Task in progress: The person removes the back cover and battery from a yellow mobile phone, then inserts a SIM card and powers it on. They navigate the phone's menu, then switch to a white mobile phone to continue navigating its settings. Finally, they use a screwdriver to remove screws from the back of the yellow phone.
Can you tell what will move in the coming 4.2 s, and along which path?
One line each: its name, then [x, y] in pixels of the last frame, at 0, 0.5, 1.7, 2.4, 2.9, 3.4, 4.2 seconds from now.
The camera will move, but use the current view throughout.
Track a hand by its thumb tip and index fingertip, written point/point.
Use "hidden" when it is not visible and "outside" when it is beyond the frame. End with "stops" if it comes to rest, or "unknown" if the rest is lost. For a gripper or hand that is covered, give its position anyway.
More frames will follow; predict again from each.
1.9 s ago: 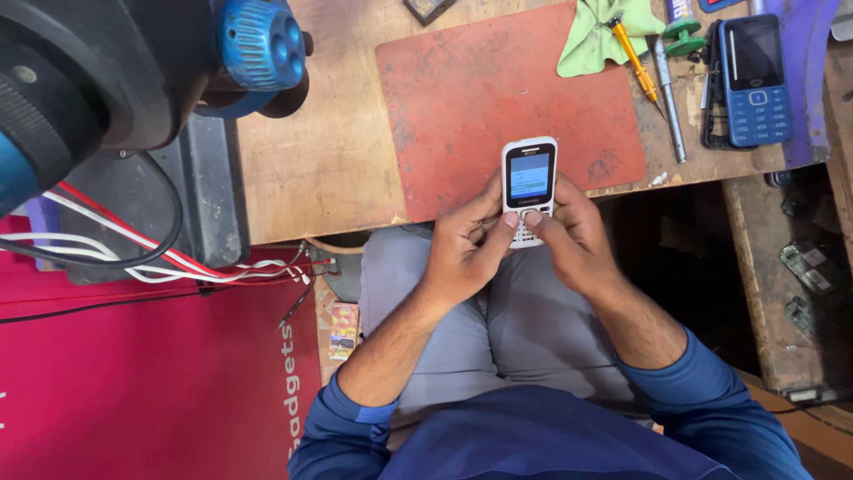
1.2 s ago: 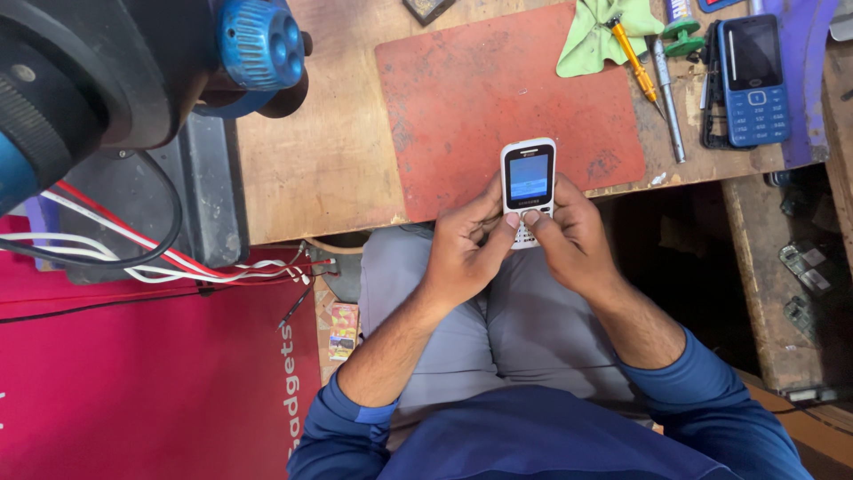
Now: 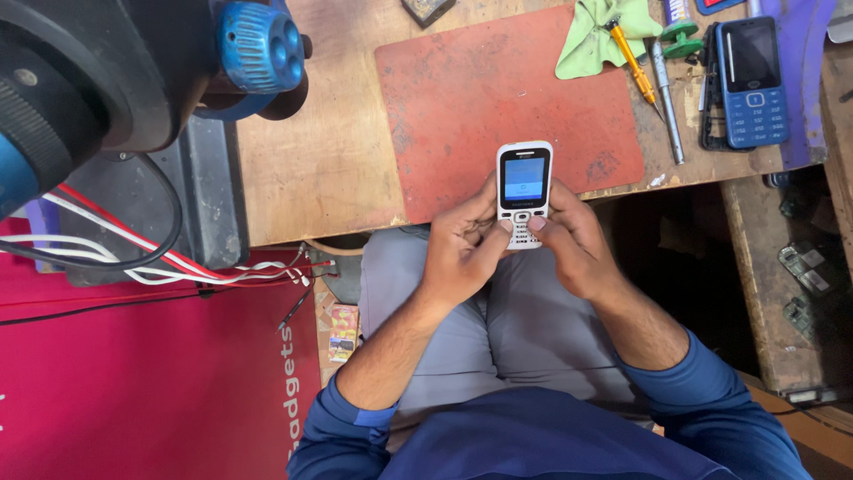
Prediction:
left hand: [509, 220]/[506, 165] [507, 221]/[506, 165] [511, 220]/[516, 168] [507, 214]/[523, 183] [512, 219]/[524, 188] [506, 217]/[519, 192] [510, 221]/[520, 196]
right hand: [536, 219]/[516, 197] [531, 221]/[512, 198] [532, 215]/[517, 202] [527, 219]/[512, 203] [527, 221]/[512, 208] stops

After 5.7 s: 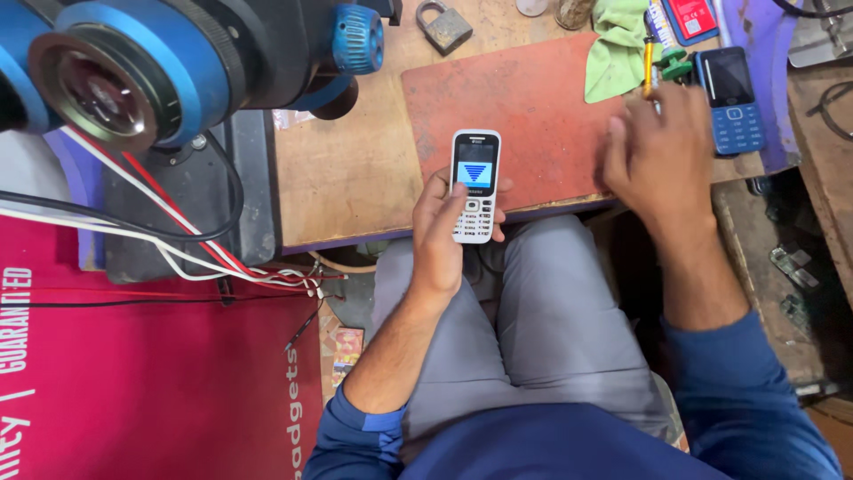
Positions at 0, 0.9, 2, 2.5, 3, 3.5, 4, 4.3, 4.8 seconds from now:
white keypad phone with yellow back: [475, 187] [476, 184] [486, 199] [481, 200] [482, 197] [480, 196] [485, 192] [492, 199] [552, 184]
light green cleaning cloth: [617, 51] [617, 51] [617, 51] [600, 37] [587, 26] [505, 164] [543, 169] [612, 70] [612, 70]
left hand: [458, 182]/[479, 173] [445, 171]/[488, 179] [490, 191]/[497, 165] [486, 197]/[477, 153] [484, 193]/[476, 149] [484, 192]/[480, 149] [487, 191]/[476, 150] [475, 190]/[482, 151] [493, 207]/[510, 168]
right hand: [611, 129]/[627, 114] [581, 125]/[605, 87] [596, 154]/[602, 143] unknown

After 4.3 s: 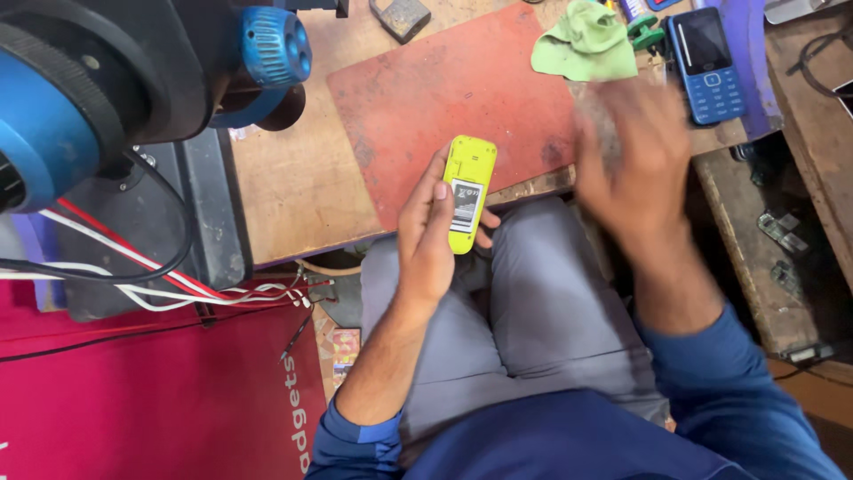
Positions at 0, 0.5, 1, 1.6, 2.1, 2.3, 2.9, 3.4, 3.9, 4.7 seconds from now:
white keypad phone with yellow back: [467, 193] [529, 173] [539, 178] [546, 193] [548, 197] [554, 204] hidden hidden hidden hidden
left hand: [447, 186]/[454, 143] [466, 205]/[483, 160] [419, 162]/[418, 158] stops
right hand: [573, 128]/[586, 96] [533, 189]/[521, 158] [539, 193]/[535, 177] [545, 217]/[547, 190] [550, 222]/[547, 191] [557, 227]/[551, 189] [677, 303]/[669, 263] [700, 331]/[685, 294] [716, 341]/[694, 306] [709, 314]/[676, 288]

